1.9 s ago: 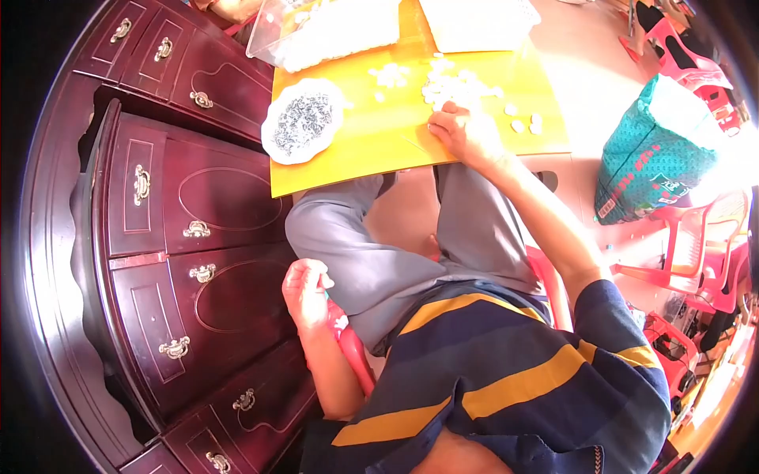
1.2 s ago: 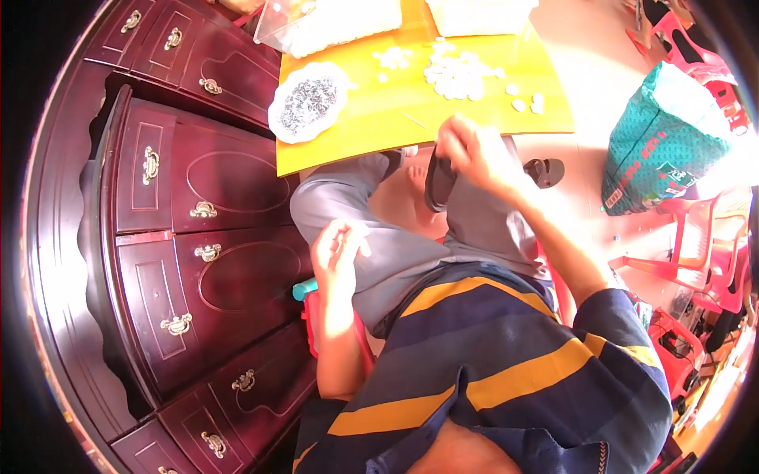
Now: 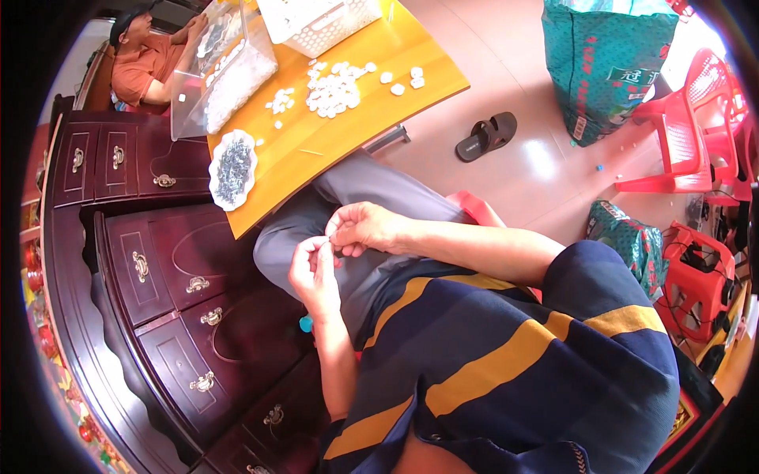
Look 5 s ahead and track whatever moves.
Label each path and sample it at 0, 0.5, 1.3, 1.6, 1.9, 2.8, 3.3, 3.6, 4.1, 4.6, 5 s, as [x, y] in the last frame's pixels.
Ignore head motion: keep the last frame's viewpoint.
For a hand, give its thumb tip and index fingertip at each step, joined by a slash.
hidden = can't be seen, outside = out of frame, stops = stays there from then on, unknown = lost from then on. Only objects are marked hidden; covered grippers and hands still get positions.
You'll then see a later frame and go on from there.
small white plastic insert: hidden [337, 225] [339, 221] [342, 220] [340, 210] [350, 178] [350, 177] [351, 175] [362, 165] [354, 173] [347, 186]
tiny metal spring: hidden [333, 229] [335, 224] [338, 222] [334, 212] [344, 179] [345, 178] [346, 175] [359, 163] [349, 172] [341, 188]
white plastic cord lock shell: hidden hidden hidden hidden hidden [337, 127] [334, 128] [300, 134] [307, 154] [314, 175] [320, 193]
left hand: [326, 243]/[326, 240] [328, 230]/[318, 220] [332, 224]/[321, 210] [336, 223]/[324, 206] [323, 214]/[312, 195] [340, 139]/[336, 123] [339, 132]/[332, 128] [311, 133]/[304, 134] [395, 204]/[388, 200] [389, 208]/[385, 201] [322, 195]/[318, 184]
right hand: [330, 239]/[331, 239] [340, 223]/[339, 222] [341, 224]/[341, 222] [345, 223]/[345, 220] [342, 209]/[342, 208] [354, 176]/[353, 175] [355, 175]/[354, 175] [355, 173]/[354, 173] [369, 165]/[366, 166] [360, 171]/[357, 170] [352, 184]/[350, 183]

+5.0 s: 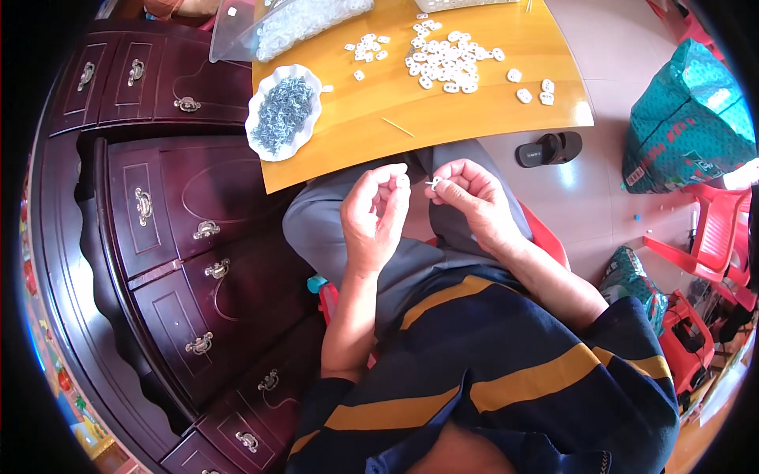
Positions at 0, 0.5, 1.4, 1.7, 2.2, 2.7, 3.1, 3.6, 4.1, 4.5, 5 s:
white plastic cord lock shell: [402, 180] [415, 186] [421, 192] [422, 192] [423, 191] [416, 184] [426, 180] [440, 173] [434, 190] stops
left hand: [404, 184]/[402, 170] [414, 192]/[413, 177] [419, 194]/[420, 179] [426, 199]/[425, 176] [432, 199]/[432, 173] [426, 195]/[427, 170] [433, 193]/[435, 167] [443, 190]/[445, 170] [442, 204]/[438, 178] [437, 202]/[435, 179] [440, 197]/[438, 177]
right hand: [443, 182]/[440, 179] [437, 188]/[433, 183] [434, 191]/[429, 188] [433, 191]/[425, 193] [435, 183]/[430, 187] [441, 170]/[426, 180] [447, 171]/[435, 176] [453, 166]/[442, 170] [447, 176]/[437, 183] [446, 180]/[436, 188] [444, 186]/[436, 195]

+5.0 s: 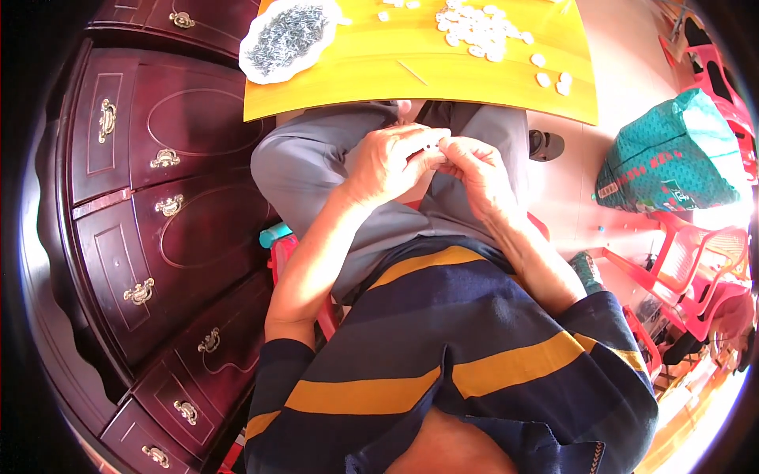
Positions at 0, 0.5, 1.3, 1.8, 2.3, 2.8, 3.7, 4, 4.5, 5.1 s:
white plastic cord lock shell: [432, 146] [445, 136] [569, 97] [578, 95] [581, 97] [580, 97] hidden hidden [553, 95] [553, 95]
left hand: [440, 154]/[443, 132] [454, 147]/[457, 125] [414, 143]/[416, 147] [431, 172]/[435, 170] [426, 158]/[429, 155] [414, 159]/[419, 157] [417, 153]/[422, 148] [414, 152]/[417, 139] [414, 167]/[424, 140] [427, 162]/[433, 143]
right hand: [447, 143]/[436, 151] [459, 136]/[445, 141] [570, 95]/[558, 98] [587, 97]/[575, 99] [590, 99]/[579, 102] [589, 100]/[577, 101] [566, 80]/[565, 86] [546, 81]/[547, 84] [452, 141]/[426, 149] [453, 121]/[408, 128]

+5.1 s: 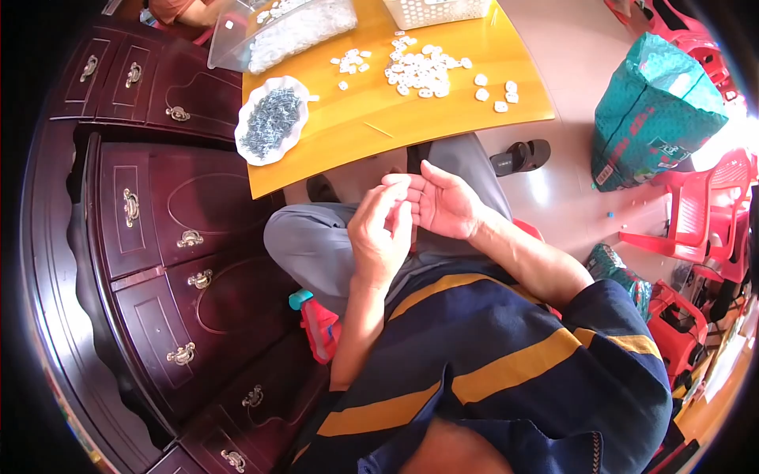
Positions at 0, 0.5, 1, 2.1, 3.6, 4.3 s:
left hand: [406, 202]/[406, 185] [419, 200]/[417, 193] [411, 210]/[413, 210] [420, 218]/[421, 216] [407, 183]/[406, 184] [410, 190]/[410, 187]
right hand: [424, 161]/[385, 177] [424, 163]/[384, 181] [456, 110]/[454, 107] [441, 79]/[450, 77] [419, 180]/[417, 190] [421, 185]/[421, 194]

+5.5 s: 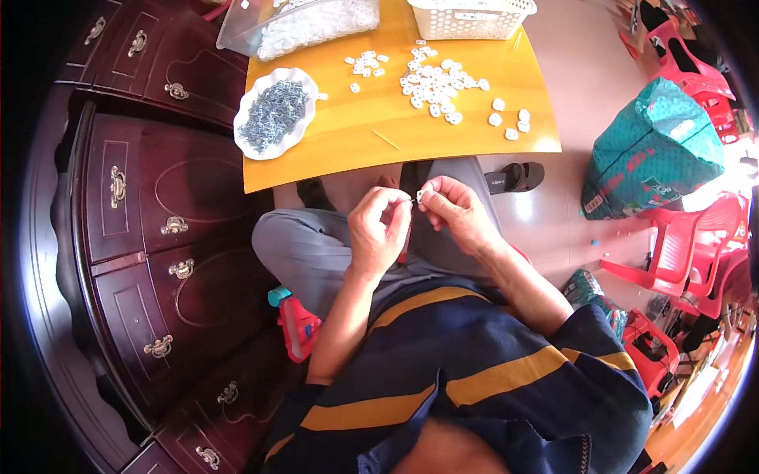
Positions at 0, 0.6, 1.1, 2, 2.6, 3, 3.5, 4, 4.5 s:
small white plastic insert: [420, 196] [415, 196] [415, 197] [418, 194] [473, 160] [463, 161] [461, 161] [455, 162] [454, 164]
tiny metal spring: [412, 199] [411, 199] [409, 200] [414, 196] [469, 156] [458, 158] [456, 159] [450, 159] [449, 160]
white plastic cord lock shell: [435, 110] [435, 110] [435, 110] [435, 110] [435, 110] [435, 117] [433, 118] [432, 161] hidden
left hand: [406, 202]/[403, 200] [403, 202]/[402, 200] [402, 202]/[400, 201] [409, 198]/[408, 195] [451, 136]/[453, 114] [435, 134]/[434, 114] [434, 123]/[431, 116] [433, 161]/[429, 159] [444, 182]/[442, 174]
right hand: [425, 191]/[423, 196] [420, 193]/[419, 197] [419, 194]/[418, 198] [424, 191]/[422, 197] [479, 163]/[477, 165] [471, 163]/[469, 166] [467, 162]/[466, 163] [460, 165]/[456, 157] [460, 166]/[456, 161]

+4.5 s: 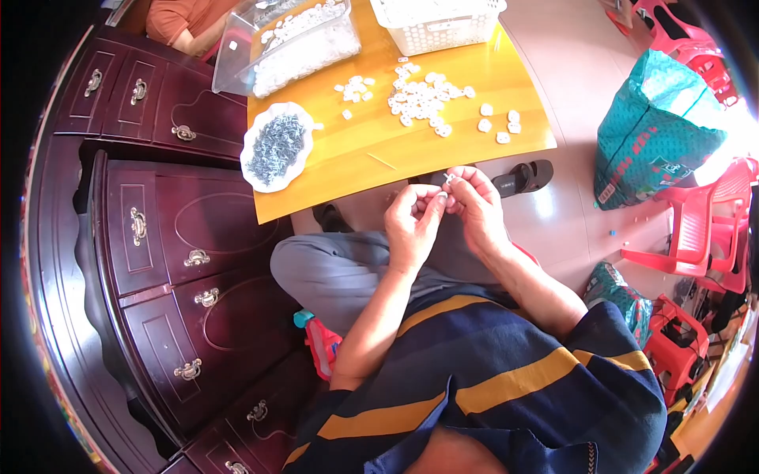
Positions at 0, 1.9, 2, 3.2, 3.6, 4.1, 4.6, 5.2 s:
small white plastic insert: [451, 178] [428, 198] [428, 198] hidden hidden hidden hidden hidden
tiny metal spring: [446, 174] [424, 198] [424, 198] hidden hidden hidden hidden hidden
white plastic cord lock shell: hidden [418, 197] [419, 197] [423, 203] [424, 204] [430, 202] [449, 187] hidden
left hand: [443, 196]/[440, 189] [417, 203]/[418, 185] [418, 203]/[419, 186] [435, 213]/[428, 188] [435, 211]/[431, 190] [440, 205]/[438, 188] [440, 200]/[434, 177] [319, 154]/[316, 146]
right hand: [457, 179]/[453, 174] [434, 198]/[427, 194] [433, 198]/[427, 193] [437, 191]/[426, 200] [437, 194]/[425, 205] [442, 193]/[433, 204] [457, 179]/[448, 189] [494, 124]/[510, 130]

